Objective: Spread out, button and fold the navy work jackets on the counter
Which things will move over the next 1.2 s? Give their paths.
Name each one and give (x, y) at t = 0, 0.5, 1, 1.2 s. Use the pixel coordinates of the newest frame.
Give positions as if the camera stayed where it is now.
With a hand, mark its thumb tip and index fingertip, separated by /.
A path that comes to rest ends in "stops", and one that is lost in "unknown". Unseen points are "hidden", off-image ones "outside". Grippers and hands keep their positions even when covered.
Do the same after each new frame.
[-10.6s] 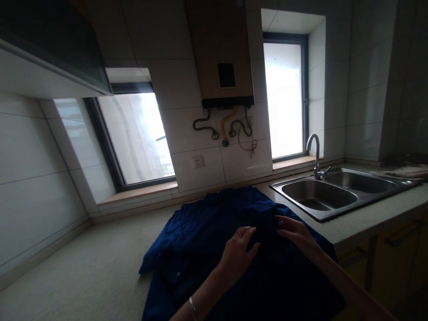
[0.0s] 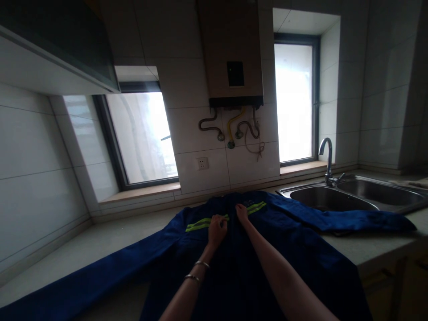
navy work jacket with yellow-green stripes: (241, 259) (248, 274) (253, 281) (254, 279)
left hand: (224, 221)/(228, 222) (249, 270)/(242, 279) (263, 282)/(250, 292) (261, 277)/(249, 290)

